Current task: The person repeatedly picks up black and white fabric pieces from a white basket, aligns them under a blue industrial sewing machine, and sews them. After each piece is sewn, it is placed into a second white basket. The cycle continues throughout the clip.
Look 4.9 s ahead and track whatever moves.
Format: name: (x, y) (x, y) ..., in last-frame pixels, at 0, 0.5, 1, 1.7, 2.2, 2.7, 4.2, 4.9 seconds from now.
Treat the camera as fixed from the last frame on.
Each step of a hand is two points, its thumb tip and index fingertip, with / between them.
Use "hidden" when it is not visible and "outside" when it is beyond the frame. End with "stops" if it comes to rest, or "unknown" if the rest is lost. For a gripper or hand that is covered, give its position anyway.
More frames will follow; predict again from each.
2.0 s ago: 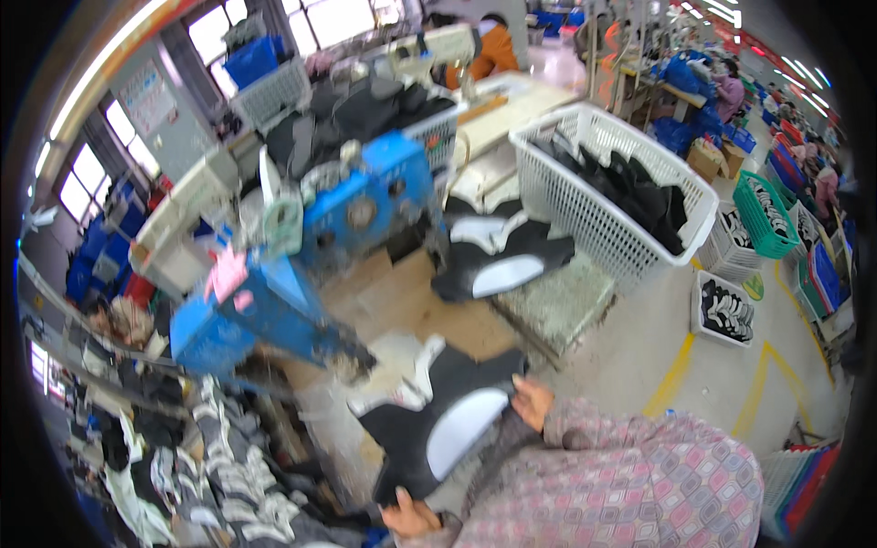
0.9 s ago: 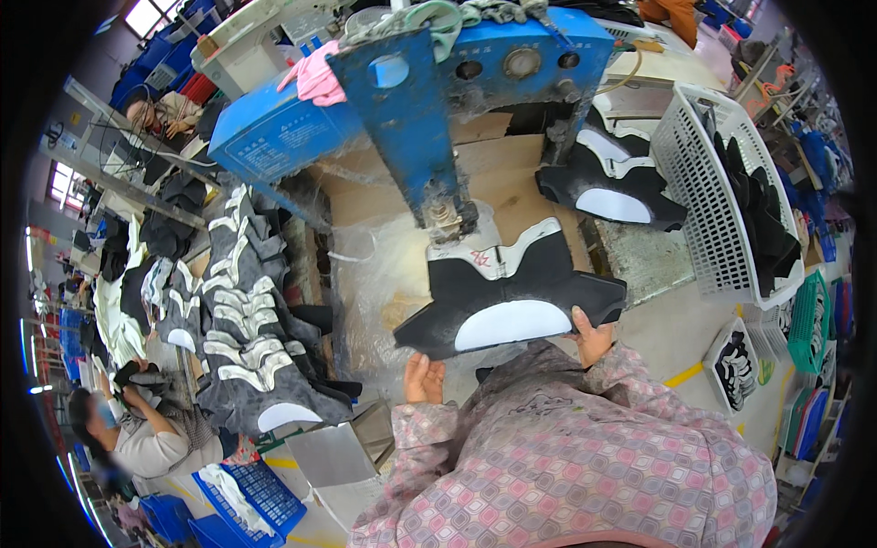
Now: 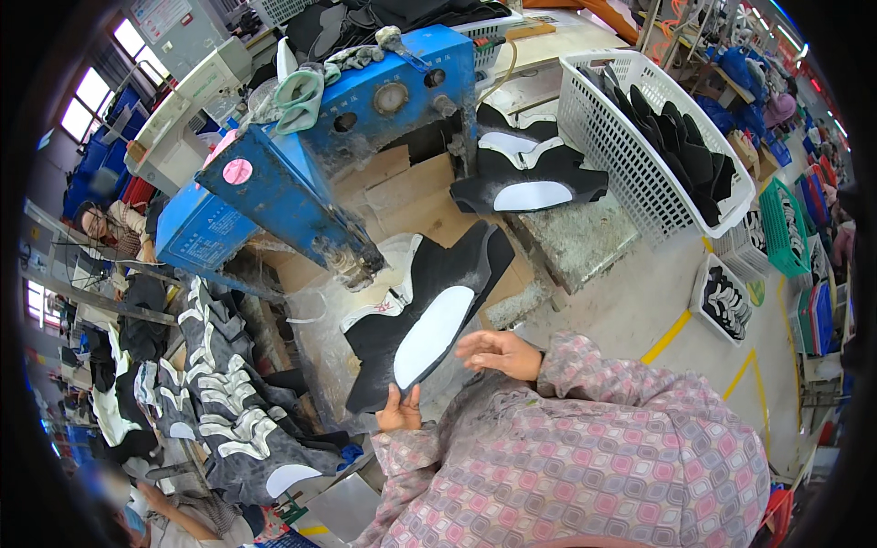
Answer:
black and white fabric pieces with red mark: (422, 318) (420, 322) (428, 328) (466, 316) (467, 311) (431, 316) (365, 358) (401, 363)
left hand: (389, 388)/(388, 381) (394, 390)/(389, 380) (399, 396)/(395, 378) (424, 374)/(435, 363) (435, 374)/(431, 361) (404, 383)/(391, 370) (344, 438)/(343, 415) (361, 427)/(363, 398)
right hand: (479, 356)/(467, 345) (491, 284)/(491, 264) (493, 298)/(491, 284) (533, 311)/(532, 298) (536, 305)/(533, 294) (494, 300)/(491, 294) (430, 343)/(424, 332) (463, 353)/(451, 335)

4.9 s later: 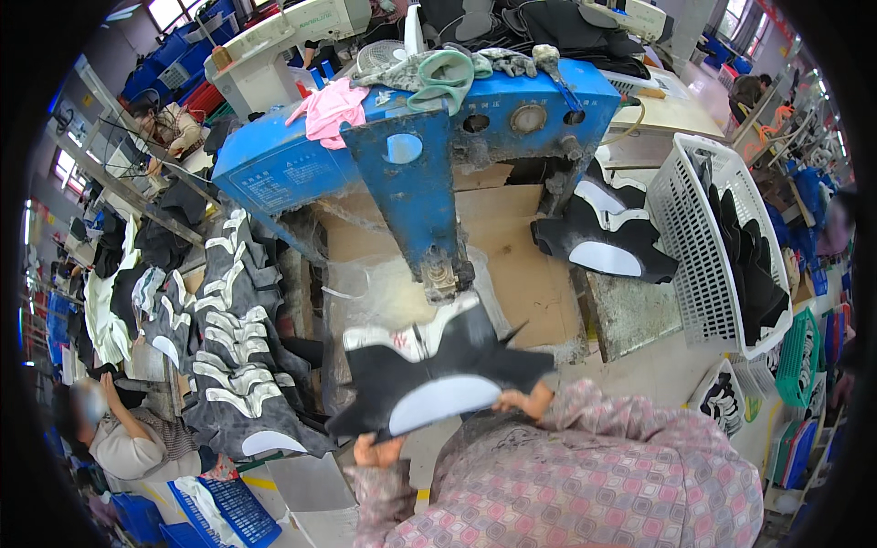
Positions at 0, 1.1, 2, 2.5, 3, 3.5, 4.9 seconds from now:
black and white fabric pieces with red mark: (433, 377) (461, 324) (518, 338) (492, 307) (402, 344) (473, 305) (503, 322)
left hand: (370, 424)/(379, 395) (393, 399)/(398, 379) (437, 385)/(446, 361) (398, 362)/(407, 338) (335, 402)/(338, 378) (379, 346)/(392, 321) (467, 350)/(487, 329)
right hand: (498, 388)/(492, 366) (523, 345)/(524, 333) (584, 342)/(580, 329) (550, 314)/(544, 303) (470, 344)/(466, 327) (543, 299)/(531, 312) (576, 366)/(552, 369)

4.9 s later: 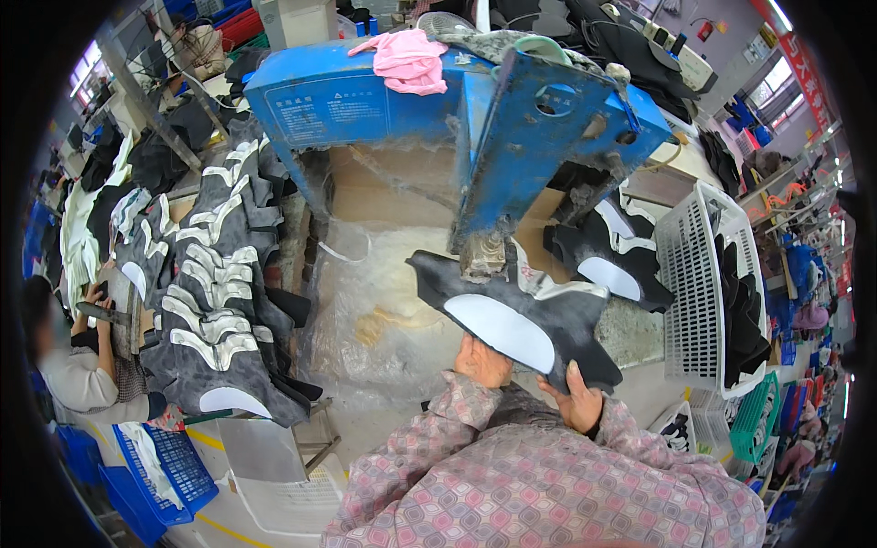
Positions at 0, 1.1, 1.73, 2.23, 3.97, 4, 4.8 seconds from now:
black and white fabric pieces with red mark: (514, 315) (512, 271) (413, 281) (445, 282) (385, 337) (381, 344) (396, 325)
left hand: (467, 338)/(493, 319) (352, 278)/(383, 285) (285, 294)/(334, 295) (327, 287)/(350, 290) (339, 416)/(338, 418) (338, 422)/(337, 424) (368, 389)/(366, 387)
right hand: (581, 371)/(555, 371) (570, 287)/(572, 284) (499, 285)/(504, 272) (525, 256)/(505, 252) (461, 328)/(422, 324) (459, 333)/(421, 331) (471, 327)/(438, 321)

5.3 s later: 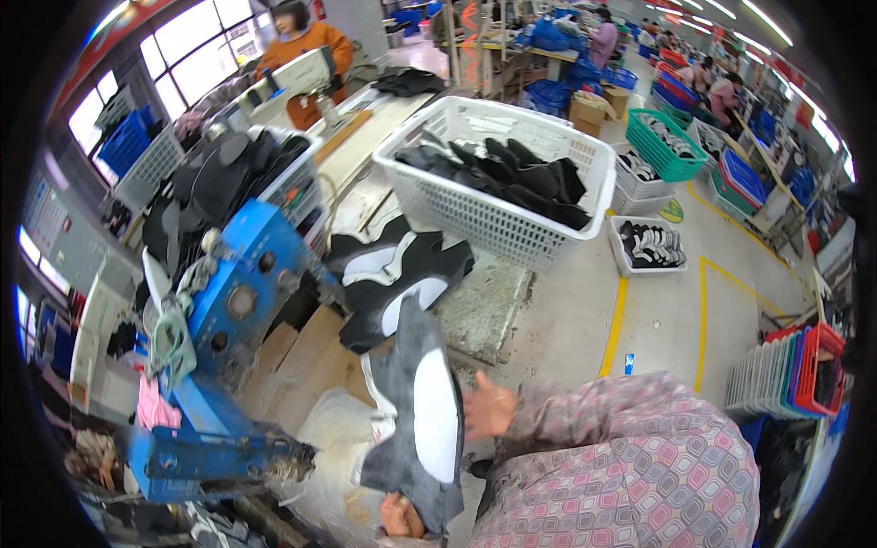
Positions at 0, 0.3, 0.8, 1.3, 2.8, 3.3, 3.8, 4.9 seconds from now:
black and white fabric pieces with red mark: (414, 411) (538, 176) (570, 176) (585, 162) stops
black and white fabric pieces: (404, 285) (404, 285) (404, 285) (404, 285) (440, 358) (402, 484) (392, 469) (387, 449)
left hand: (412, 503)/(410, 510) (486, 248)/(479, 256) (556, 140)/(553, 159) (466, 242)/(479, 255) (411, 429)/(393, 423) (387, 531)/(377, 524) (398, 527)/(387, 516) (402, 507)/(403, 500)
right hand: (479, 378)/(444, 402) (612, 195)/(580, 178) (607, 166)/(585, 179) (580, 299)/(574, 311) (491, 318)/(494, 304) (440, 420)/(435, 407) (441, 420)/(439, 409) (433, 405)/(439, 403)

